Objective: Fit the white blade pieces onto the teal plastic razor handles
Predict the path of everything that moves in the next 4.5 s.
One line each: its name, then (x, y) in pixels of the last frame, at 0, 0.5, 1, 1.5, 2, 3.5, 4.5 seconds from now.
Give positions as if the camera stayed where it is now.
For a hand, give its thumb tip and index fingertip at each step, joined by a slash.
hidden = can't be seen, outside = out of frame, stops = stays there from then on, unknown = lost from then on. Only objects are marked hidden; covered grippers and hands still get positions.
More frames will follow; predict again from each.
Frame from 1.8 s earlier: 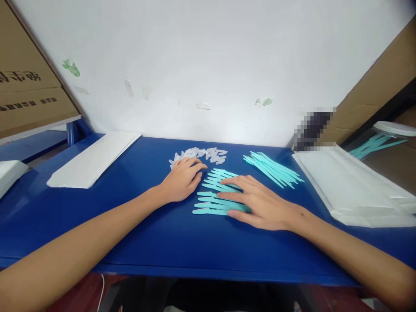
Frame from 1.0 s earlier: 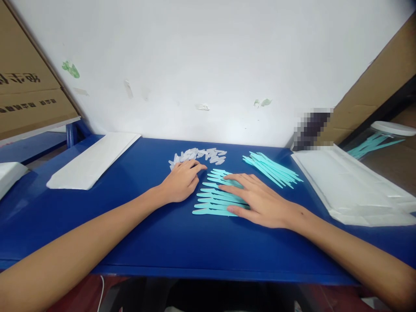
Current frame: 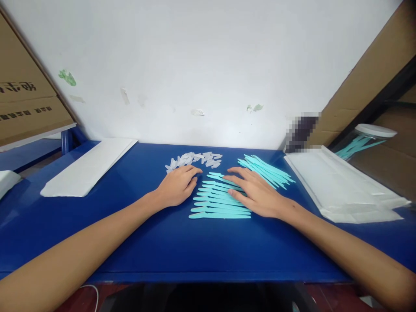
teal razor handle: (222, 176) (222, 176) (228, 177) (232, 174) (255, 159) (221, 173) (223, 174)
left hand: (197, 177)/(203, 174) (197, 177)/(203, 174) (199, 173)/(204, 170) (203, 171)/(205, 170) (198, 172)/(200, 172) (205, 173)/(207, 174) (189, 166)/(188, 163)
right hand: (230, 192)/(222, 179) (234, 183)/(227, 178) (239, 178)/(240, 182) (246, 177)/(246, 181) (256, 161)/(252, 163) (232, 175)/(228, 175) (234, 185)/(238, 188)

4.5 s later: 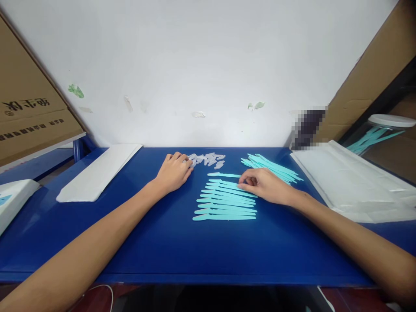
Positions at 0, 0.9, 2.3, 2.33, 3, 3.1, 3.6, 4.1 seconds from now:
teal razor handle: (228, 187) (228, 187) (228, 187) (228, 187) (228, 187) (228, 187) (229, 186) (239, 181)
translucent white blade piece: hidden (196, 172) (206, 178) (207, 178) (211, 175) (215, 175) stops
left hand: (192, 169)/(191, 166) (191, 173)/(194, 173) (204, 178)/(204, 180) (204, 178)/(205, 180) (205, 173)/(209, 171) (201, 173)/(207, 170) (200, 175)/(204, 176) (199, 167)/(206, 159)
right hand: (238, 186)/(242, 189) (238, 184)/(237, 188) (244, 180)/(241, 183) (243, 180)/(241, 183) (239, 178)/(237, 180) (239, 179)/(239, 179) (243, 189)/(242, 191) (248, 184)/(249, 187)

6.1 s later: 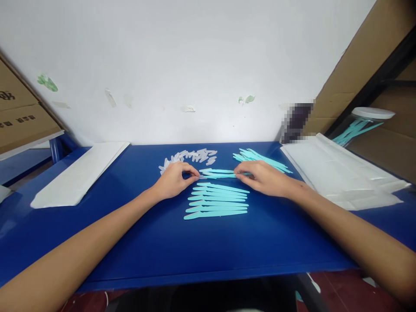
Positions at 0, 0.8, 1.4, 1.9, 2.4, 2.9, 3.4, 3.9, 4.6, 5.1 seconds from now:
teal razor handle: (222, 187) (222, 187) (222, 187) (221, 184) (219, 174) (218, 181) stops
translucent white blade piece: hidden hidden hidden hidden (192, 172) (198, 179) (200, 180) (201, 180) (201, 180) (205, 180)
left hand: (201, 177)/(201, 179) (191, 169)/(195, 166) (187, 170)/(197, 171) (192, 171)/(197, 170) (188, 172)/(190, 174) (196, 180)/(200, 179) (198, 180)/(200, 182) (197, 180)/(200, 181) (198, 180)/(202, 181) (205, 180)/(208, 182)
right hand: (239, 177)/(235, 179) (231, 183)/(230, 179) (230, 187)/(229, 190) (241, 183)/(242, 190) (234, 181)/(232, 184) (238, 183)/(237, 186) (238, 180)/(236, 183) (239, 180)/(236, 182) (239, 179)/(236, 182) (232, 182)/(232, 186)

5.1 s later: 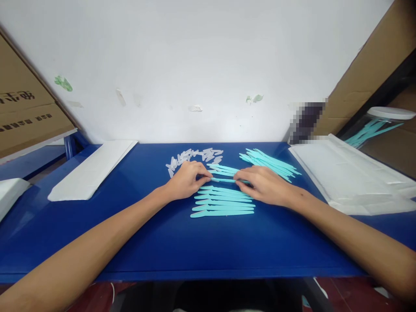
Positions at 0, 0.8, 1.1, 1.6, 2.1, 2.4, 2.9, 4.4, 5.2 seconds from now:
teal razor handle: (226, 191) (226, 191) (225, 186) (230, 181) (226, 183) (227, 179) (225, 179) stops
translucent white blade piece: hidden hidden hidden (193, 179) (207, 187) (209, 181) stops
left hand: (211, 179)/(214, 181) (210, 172)/(220, 163) (195, 166)/(201, 164) (192, 177)/(195, 183) (208, 187)/(203, 187) (206, 183)/(206, 183) (206, 182)/(205, 183) (212, 183)/(207, 186) (200, 161)/(218, 160)
right hand: (239, 182)/(238, 185) (235, 192)/(234, 196) (241, 187)/(238, 190) (246, 186)/(247, 191) (244, 183)/(242, 186) (246, 180)/(242, 184) (247, 180)/(244, 184) (238, 179)/(236, 183) (237, 196)/(234, 198)

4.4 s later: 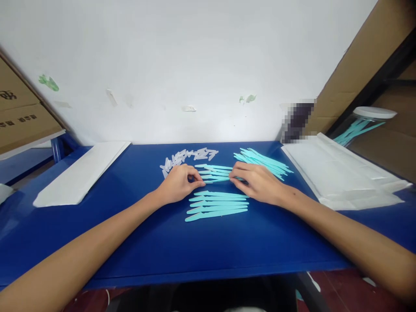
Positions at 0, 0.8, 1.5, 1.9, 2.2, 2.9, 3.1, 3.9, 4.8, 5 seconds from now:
teal razor handle: (214, 167) (214, 167) (207, 166) (205, 164) (205, 164) (212, 163) (220, 166) (214, 166) stops
teal razor handle: (221, 194) (221, 194) (228, 182) (226, 181) (222, 181) (221, 185) (220, 183) stops
translucent white blade piece: (200, 166) (200, 166) (195, 174) (200, 165) stops
translucent white blade piece: hidden hidden (188, 174) (187, 181) (194, 185) hidden hidden (201, 185) stops
left hand: (207, 183)/(202, 186) (195, 161)/(213, 161) (181, 176)/(186, 181) (182, 184)/(191, 182) (195, 187)/(197, 186) (210, 158)/(207, 163) (218, 157)/(216, 162) (200, 186)/(199, 188) stops
right hand: (233, 179)/(231, 182) (232, 195)/(229, 198) (238, 184)/(239, 186) (238, 182)/(238, 184) (238, 181)/(232, 180) (234, 185)/(228, 182) (232, 182)/(225, 180) (234, 182)/(229, 181) (235, 182)/(225, 181) (234, 183)/(224, 179)

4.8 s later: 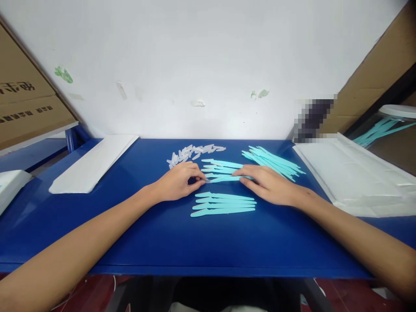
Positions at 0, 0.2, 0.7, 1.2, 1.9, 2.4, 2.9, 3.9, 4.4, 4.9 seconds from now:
teal razor handle: (224, 196) (224, 196) (224, 196) (224, 196) (224, 196) (225, 189) (227, 182) stops
translucent white blade piece: hidden hidden hidden hidden (180, 159) (185, 177) (202, 187) (203, 185) stops
left hand: (205, 182)/(208, 183) (205, 182)/(207, 183) (206, 183)/(208, 183) (213, 183)/(215, 185) (180, 163)/(182, 165) (182, 179)/(183, 181) (201, 189)/(197, 187) (200, 187)/(195, 188) (202, 187)/(200, 188) (202, 187)/(199, 187)
right hand: (242, 179)/(232, 178) (242, 181)/(231, 176) (240, 183)/(230, 183) (234, 184)/(226, 186) (237, 197)/(235, 196) (241, 191)/(243, 191) (245, 181)/(247, 185) (243, 180)/(234, 181) stops

